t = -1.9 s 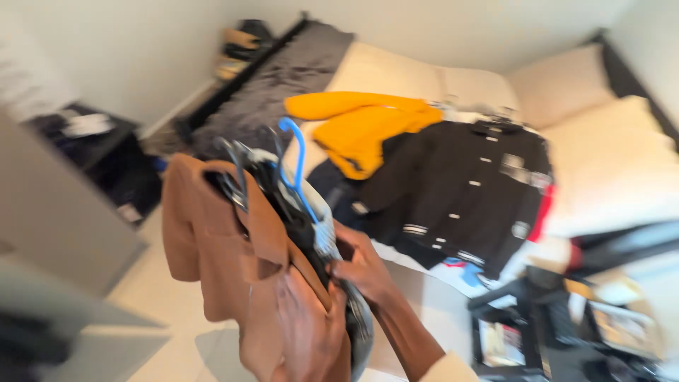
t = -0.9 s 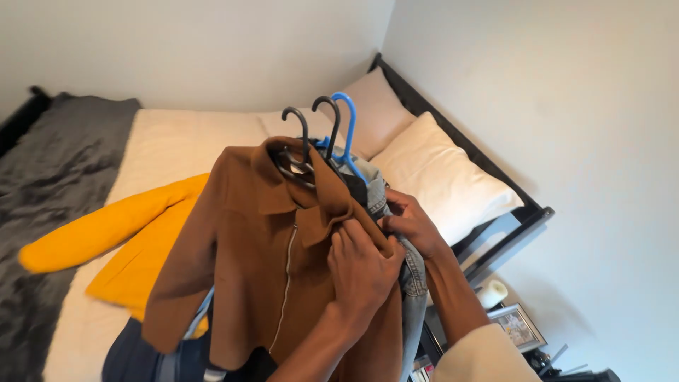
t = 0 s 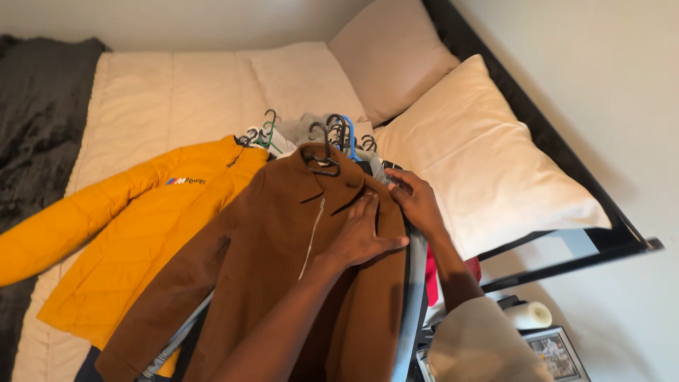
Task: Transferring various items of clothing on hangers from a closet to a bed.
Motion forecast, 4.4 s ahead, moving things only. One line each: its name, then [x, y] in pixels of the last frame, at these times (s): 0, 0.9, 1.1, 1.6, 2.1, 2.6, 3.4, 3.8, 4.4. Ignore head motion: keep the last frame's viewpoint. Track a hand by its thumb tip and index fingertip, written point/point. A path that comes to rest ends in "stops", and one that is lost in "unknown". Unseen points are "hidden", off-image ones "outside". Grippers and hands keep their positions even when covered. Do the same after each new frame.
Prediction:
bunch of jackets on hangers with brown zip jacket: [297, 271] [319, 252] [319, 252] [319, 252] hidden hidden hidden hidden hidden
left hand: [405, 243]/[371, 195] [194, 326]/[138, 336] outside outside unknown
right hand: [389, 187]/[388, 173] [188, 290]/[177, 273] outside outside unknown

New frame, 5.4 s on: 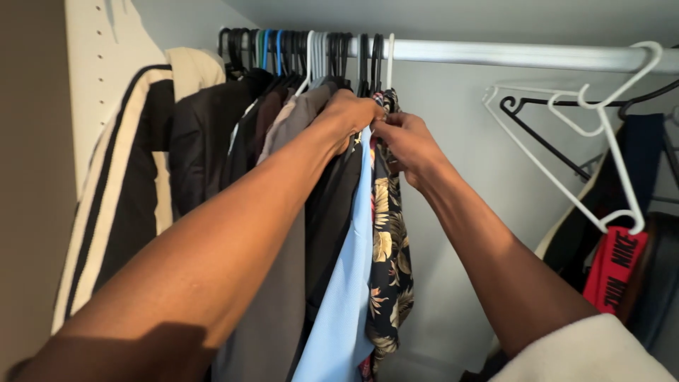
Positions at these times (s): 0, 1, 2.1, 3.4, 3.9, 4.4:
bunch of floral, light blue and speckled shirts on hangers: [359, 244] [470, 380] hidden hidden hidden hidden
left hand: [379, 115]/[374, 120] [503, 249]/[466, 223] unknown
right hand: [372, 124]/[372, 128] [487, 272]/[493, 219] unknown

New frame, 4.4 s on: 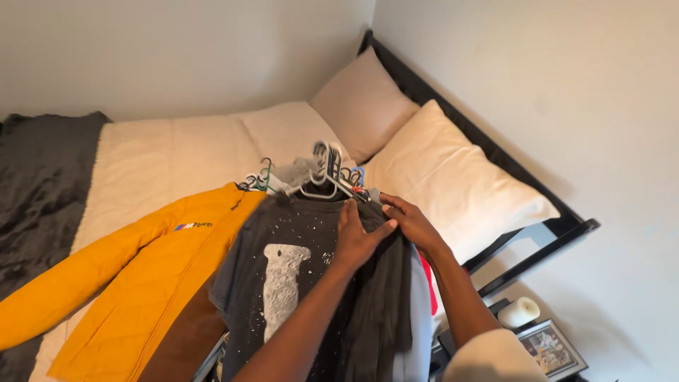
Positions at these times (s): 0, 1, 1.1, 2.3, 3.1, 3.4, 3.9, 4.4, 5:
bunch of floral, light blue and speckled shirts on hangers: [313, 286] [331, 290] [331, 290] hidden hidden hidden hidden hidden hidden
left hand: [392, 225]/[350, 199] [307, 293]/[261, 293] [301, 311]/[252, 318] unknown
right hand: [385, 210]/[380, 197] [312, 274]/[310, 257] [300, 290]/[295, 271] unknown

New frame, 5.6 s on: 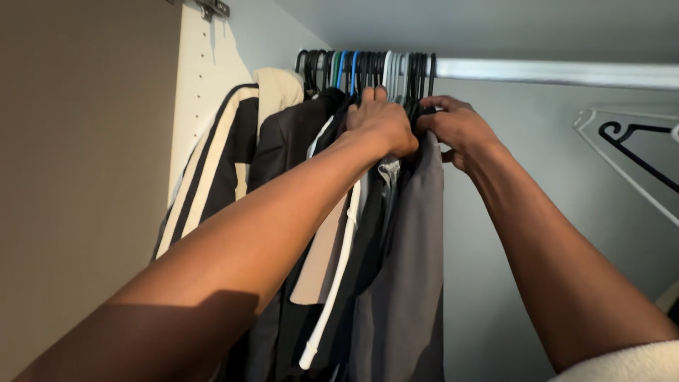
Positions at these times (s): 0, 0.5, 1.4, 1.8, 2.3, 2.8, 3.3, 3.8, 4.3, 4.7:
bunch with grey jacket and black Solo T-shirt on hangers: [403, 260] [404, 263] [410, 340] outside hidden hidden hidden hidden hidden hidden
left hand: [410, 144]/[391, 122] [412, 155]/[409, 158] [447, 195]/[444, 155] [534, 352]/[518, 245] unknown
right hand: [418, 123]/[421, 104] [433, 123]/[431, 140] [459, 149]/[444, 140] [553, 264]/[526, 232] unknown

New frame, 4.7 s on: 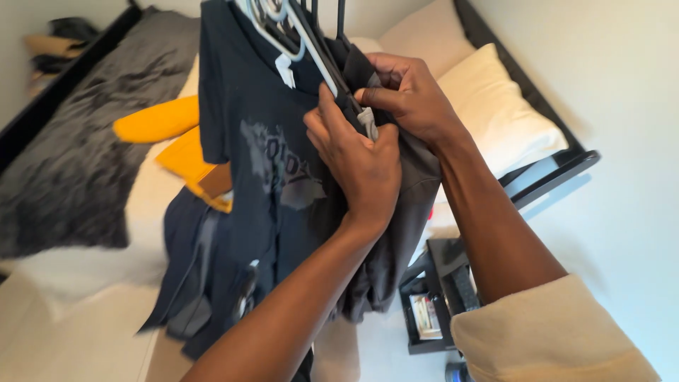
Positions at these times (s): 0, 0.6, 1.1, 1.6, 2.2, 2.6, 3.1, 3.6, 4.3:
bunch with grey jacket and black Solo T-shirt on hangers: [313, 191] [344, 178] [334, 188] [334, 188] [334, 188] hidden hidden hidden hidden
left hand: [384, 127]/[324, 85] [413, 122]/[380, 96] [360, 138]/[334, 123] [297, 169]/[260, 165] outside outside unknown
right hand: [358, 96]/[344, 70] [392, 95]/[393, 87] [378, 127]/[381, 122] [308, 151]/[307, 141] [114, 319]/[93, 302] outside unknown

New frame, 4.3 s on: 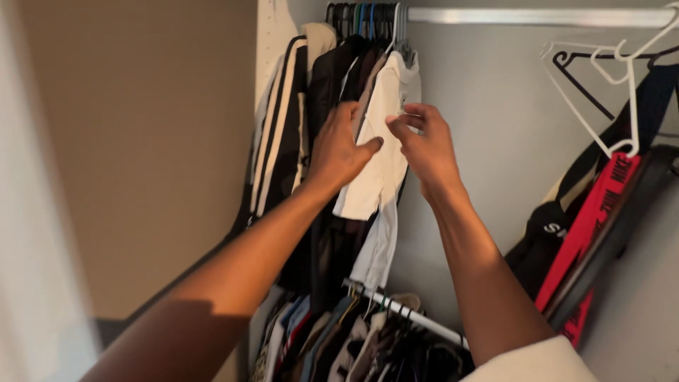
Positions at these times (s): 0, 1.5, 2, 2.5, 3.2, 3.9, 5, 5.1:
bunch of white, beige and black shirts on hangers: [371, 159] [367, 166] [397, 161] [414, 174] [423, 273] outside hidden hidden
left hand: [380, 141]/[355, 105] [388, 78]/[378, 76] [418, 79]/[415, 82] [432, 123]/[431, 113] [463, 187]/[461, 159] outside unknown
right hand: [390, 118]/[407, 107] [386, 67]/[386, 77] [415, 63]/[410, 70] [424, 107]/[422, 99] [472, 167]/[463, 149] outside unknown

